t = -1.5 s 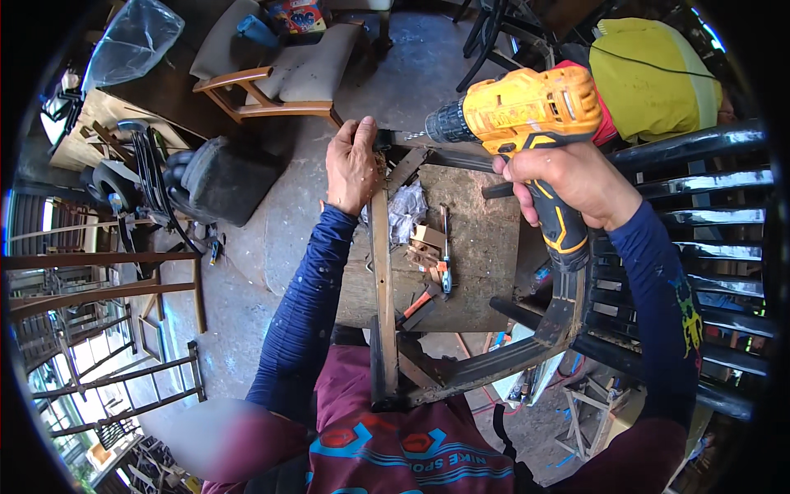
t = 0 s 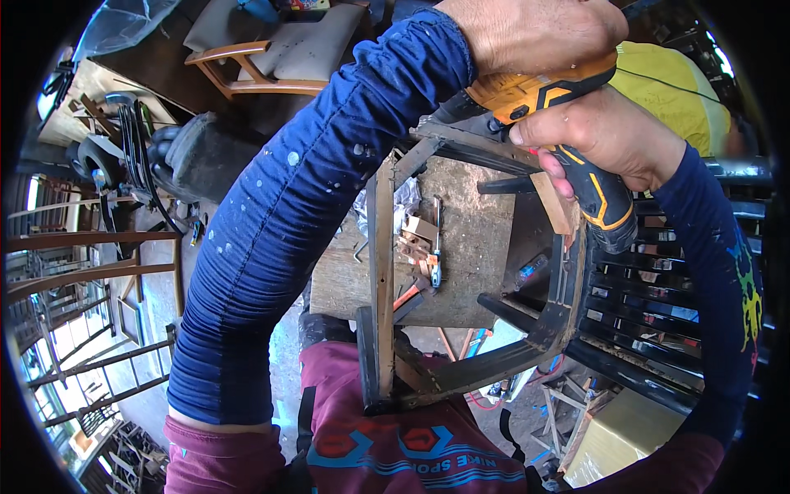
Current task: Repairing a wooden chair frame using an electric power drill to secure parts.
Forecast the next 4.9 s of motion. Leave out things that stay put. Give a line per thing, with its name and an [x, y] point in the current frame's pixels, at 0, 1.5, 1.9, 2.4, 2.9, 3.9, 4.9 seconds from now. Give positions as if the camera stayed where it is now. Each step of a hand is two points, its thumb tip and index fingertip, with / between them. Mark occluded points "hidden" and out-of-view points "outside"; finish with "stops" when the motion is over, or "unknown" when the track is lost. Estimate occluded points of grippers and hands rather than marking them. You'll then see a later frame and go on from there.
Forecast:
yellow and black cordless drill: [549, 94] [561, 137] [558, 129] [555, 125] [551, 118] [546, 120] [535, 120]
left hand: [594, 38]/[575, 29] [620, 101]/[610, 90] [580, 45]/[536, 62] [385, 43]/[425, 59] [395, 47]/[432, 56] [394, 46]/[433, 53] [391, 41]/[436, 52]
right hand: [519, 139]/[538, 153] [521, 166]/[523, 172] [522, 168]/[523, 176] [528, 165]/[525, 170] [527, 161]/[526, 168] [522, 158]/[524, 167] [511, 157]/[515, 167]

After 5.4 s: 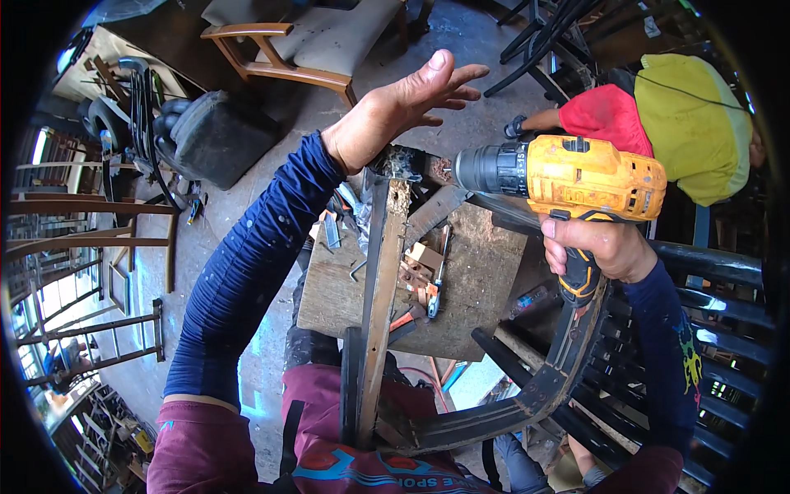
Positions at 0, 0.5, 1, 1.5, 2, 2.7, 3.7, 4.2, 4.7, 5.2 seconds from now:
yellow and black cordless drill: [584, 188] [578, 185] [576, 184] [574, 182] [576, 180] [582, 182] [693, 255] [592, 445] [509, 470] [525, 418]
left hand: [430, 51]/[481, 71] [433, 52]/[482, 73] [439, 59]/[484, 77] [461, 146]/[463, 107] [453, 142]/[460, 104] [450, 151]/[463, 114] [449, 154]/[461, 142] [434, 333]/[415, 284] [599, 244]/[596, 196] [275, 176]/[267, 168]
right hand: [546, 226]/[546, 232] [544, 225]/[545, 233] [543, 223]/[540, 227] [546, 223]/[541, 221] [548, 214]/[541, 208] [555, 238]/[551, 230] [663, 289]/[652, 274] [565, 452]/[566, 425] [496, 464]/[496, 451] [516, 404]/[519, 394]

